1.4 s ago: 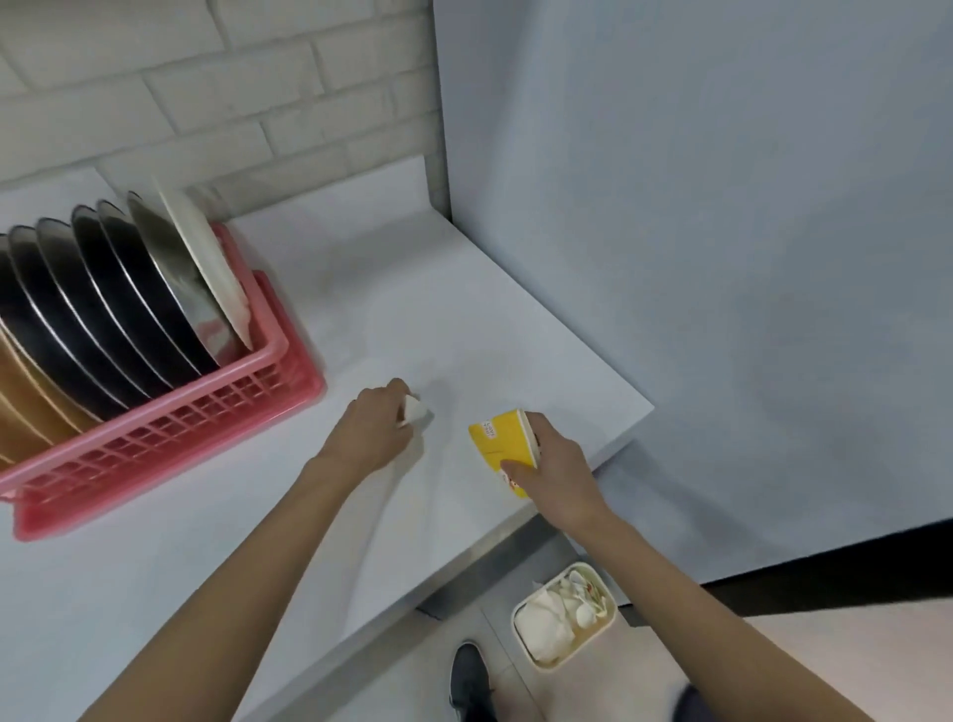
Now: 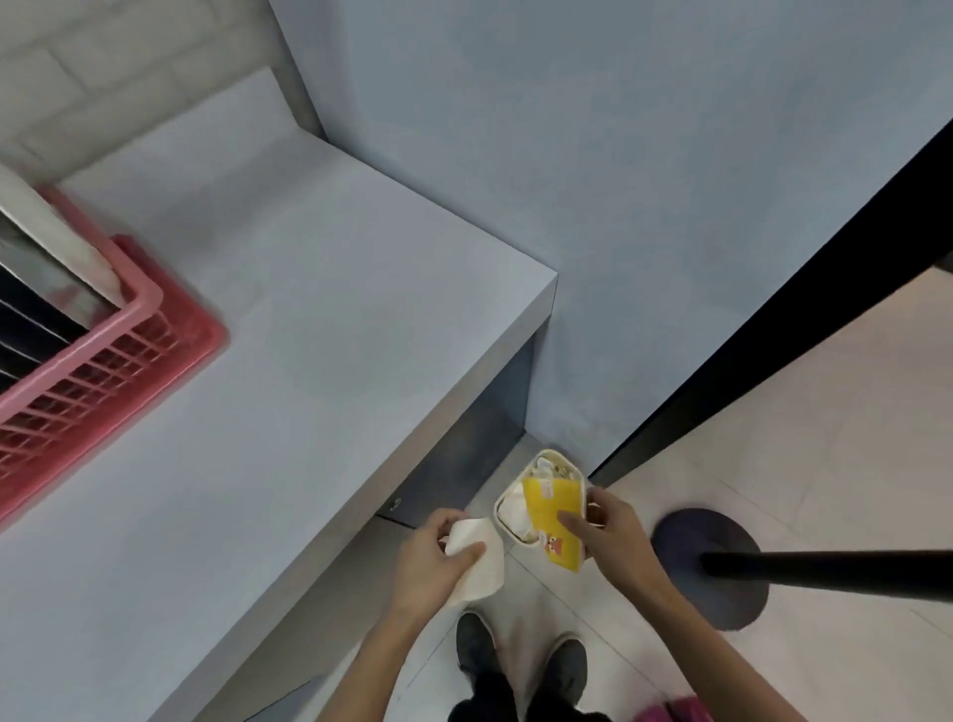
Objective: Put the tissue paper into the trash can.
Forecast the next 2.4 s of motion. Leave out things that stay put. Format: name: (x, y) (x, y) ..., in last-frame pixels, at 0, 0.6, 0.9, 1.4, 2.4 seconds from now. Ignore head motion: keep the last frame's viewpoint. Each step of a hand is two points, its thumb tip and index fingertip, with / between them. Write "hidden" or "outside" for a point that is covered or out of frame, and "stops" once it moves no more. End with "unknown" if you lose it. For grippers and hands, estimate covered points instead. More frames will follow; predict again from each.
white tissue paper: (476, 558) (500, 554) (522, 525) (532, 521) hidden
flattened yellow paper cup: (555, 518) (573, 562) (562, 520) (541, 496) (525, 491)
left hand: (481, 551)/(473, 527) (501, 554)/(499, 537) (516, 527)/(514, 513) (527, 518)/(522, 499) (533, 521)/(525, 494)
right hand: (561, 517)/(562, 508) (577, 567)/(577, 558) (569, 524)/(572, 518) (561, 498)/(568, 479) (530, 504)/(540, 483)

